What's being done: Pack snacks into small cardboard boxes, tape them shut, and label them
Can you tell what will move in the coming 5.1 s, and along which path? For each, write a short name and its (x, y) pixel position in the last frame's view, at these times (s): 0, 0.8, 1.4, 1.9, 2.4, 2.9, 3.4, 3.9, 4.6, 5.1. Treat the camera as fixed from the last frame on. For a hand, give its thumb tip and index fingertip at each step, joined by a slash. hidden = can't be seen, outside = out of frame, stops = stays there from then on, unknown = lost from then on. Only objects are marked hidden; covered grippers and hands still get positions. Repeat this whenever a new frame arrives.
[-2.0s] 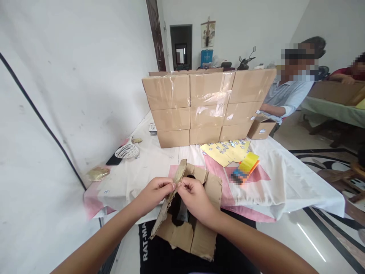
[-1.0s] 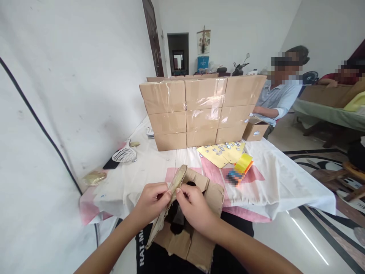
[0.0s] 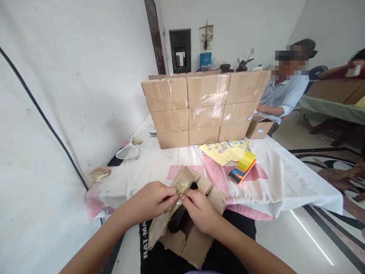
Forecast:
small torn cardboard box: (189, 216) (200, 210) (203, 213) (201, 218) (197, 215) (196, 217) (203, 215) (201, 217) (199, 216) (188, 214)
crumpled strip of clear yellowish tape: (179, 192) (185, 185) (182, 196) (174, 207) (174, 203) (172, 209) (143, 192) (133, 193) (180, 208) (171, 199)
left hand: (175, 197)/(165, 207) (181, 185)/(182, 189) (178, 210)/(176, 209) (164, 205)/(158, 219) (171, 207)/(164, 211) (167, 216)/(163, 227) (144, 194)/(138, 204) (140, 185)/(139, 190) (175, 202)/(173, 207) (168, 194)/(163, 202)
right hand: (180, 195)/(182, 207) (184, 186)/(186, 198) (181, 196)/(177, 206) (181, 196)/(187, 205) (172, 207)/(174, 213) (167, 211)/(167, 221) (186, 226)/(196, 228) (184, 211)/(186, 217) (180, 210)/(187, 221) (185, 203)/(194, 217)

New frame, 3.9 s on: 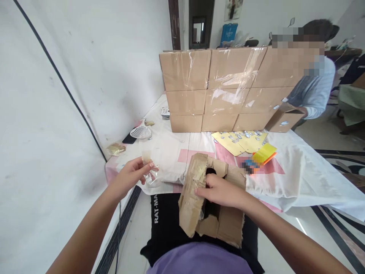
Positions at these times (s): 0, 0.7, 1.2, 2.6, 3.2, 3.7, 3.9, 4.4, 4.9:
small torn cardboard box: (213, 199) (213, 199) (202, 195) (200, 199) (205, 209) (204, 205) (217, 196) (191, 147) (196, 143)
crumpled strip of clear yellowish tape: (149, 169) (193, 188) (186, 179) (190, 184) (177, 194) (140, 165) (128, 155) (131, 155) (126, 170)
left hand: (156, 162)/(154, 167) (188, 182)/(186, 186) (183, 173)/(178, 181) (184, 179)/(180, 182) (181, 190)/(169, 193) unknown
right hand: (196, 191)/(198, 197) (193, 190)/(200, 200) (200, 185)/(208, 198) (194, 176)/(191, 178) (192, 191)/(199, 200) (209, 177)/(219, 188) (218, 156)/(231, 170) (182, 132)/(185, 134) (204, 144)/(203, 147)

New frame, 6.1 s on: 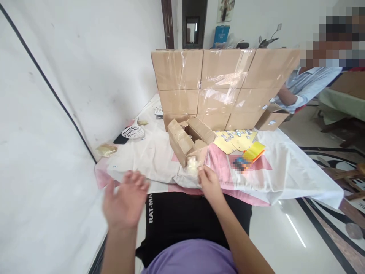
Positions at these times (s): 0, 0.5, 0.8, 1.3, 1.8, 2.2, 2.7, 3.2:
crumpled strip of clear yellowish tape: (193, 167) (200, 190) (195, 191) (197, 191) (190, 195) (173, 194) (167, 193) (166, 188)
left hand: (122, 176)/(134, 177) (203, 194)/(202, 193) (192, 190)/(186, 198) (196, 204)/(196, 189) (183, 199)/(191, 196) (175, 198)/(176, 191) (165, 193)/(168, 196) (167, 188)/(170, 187)
right hand: (195, 170)/(197, 181) (200, 183)/(204, 191) (206, 194)/(199, 185) (199, 191)/(201, 187) (189, 191)/(187, 190) (175, 190)/(175, 188) (168, 186)/(168, 197) (169, 186)/(170, 193)

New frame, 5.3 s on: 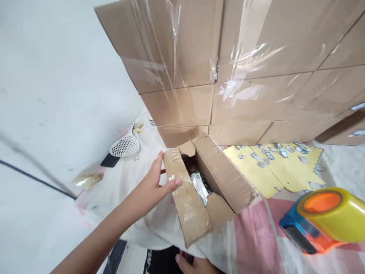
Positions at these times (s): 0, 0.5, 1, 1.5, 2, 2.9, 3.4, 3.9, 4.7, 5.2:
small torn cardboard box: (205, 189) (199, 218) (199, 245) (224, 235) (216, 239) (209, 225) (198, 210) (207, 208) (203, 211) (200, 210)
long strip of clear yellowish tape: hidden hidden (200, 257) (224, 269) outside (184, 263) (182, 243) (194, 215) (184, 254) (187, 245)
left hand: (176, 177)/(163, 150) (184, 187)/(191, 157) (192, 267)/(186, 269) (165, 243)/(175, 238) (182, 268)/(186, 256) (181, 251)/(180, 269) (187, 255)/outside (173, 263)/outside (191, 265)/outside (195, 254)/outside
right hand: (176, 257)/(173, 247) outside/(235, 272) (228, 221)/(227, 198) outside outside outside/(197, 263) (195, 249)/(211, 273) (219, 219)/(225, 232) outside (196, 251)/(215, 262)

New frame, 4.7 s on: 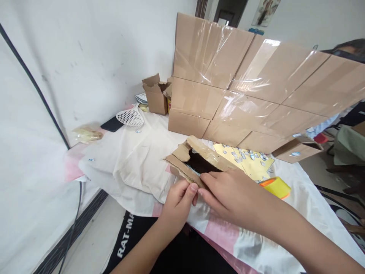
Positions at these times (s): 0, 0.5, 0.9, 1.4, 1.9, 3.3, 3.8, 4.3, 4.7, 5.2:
small torn cardboard box: (200, 167) (199, 166) (200, 172) (203, 178) (203, 173) (204, 174) (205, 174) (198, 184) (204, 184) (206, 184)
long strip of clear yellowish tape: (189, 180) (192, 176) (196, 179) (193, 182) (199, 184) (217, 191) (220, 201) (227, 209) (216, 205) (215, 204)
left hand: (196, 181)/(194, 202) (197, 180)/(194, 195) (195, 179)/(197, 197) (209, 191)/(193, 208) (199, 181)/(192, 199) (216, 192)/(206, 197) (219, 197)/(202, 193) (224, 201)/(213, 204) (216, 220)/(207, 216) (212, 203)/(206, 210)
right hand: (200, 188)/(212, 196) (199, 176)/(208, 185) (203, 174)/(209, 180) (206, 186)/(218, 197) (208, 179)/(216, 184) (218, 184)/(233, 194) (217, 185)/(238, 201) (227, 197)/(247, 206) (222, 200)/(243, 207) (224, 199)/(242, 205)

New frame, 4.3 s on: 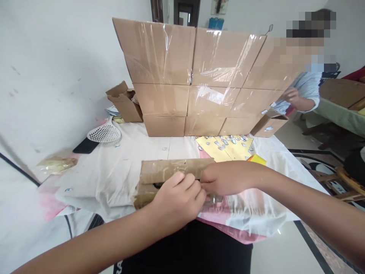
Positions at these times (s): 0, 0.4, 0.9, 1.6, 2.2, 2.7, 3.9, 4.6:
small torn cardboard box: (176, 184) (180, 182) (181, 182) (186, 188) (183, 197) (178, 202) (181, 207) (181, 209)
long strip of clear yellowish tape: (205, 199) (196, 199) (193, 198) (182, 194) (179, 221) (169, 233) outside (131, 248)
left hand: (202, 193)/(192, 199) (196, 212)/(189, 212) (189, 198)/(185, 207) (162, 213)/(157, 211) (189, 226)/(179, 252) (170, 241)/(147, 265) outside (135, 235)/(107, 256)
right hand: (204, 188)/(221, 191) (199, 193)/(219, 193) (199, 192)/(217, 192) (207, 201)/(216, 206) (202, 220)/(208, 228) (206, 217)/(210, 225) (165, 236)/(170, 220) (166, 225)/(171, 209)

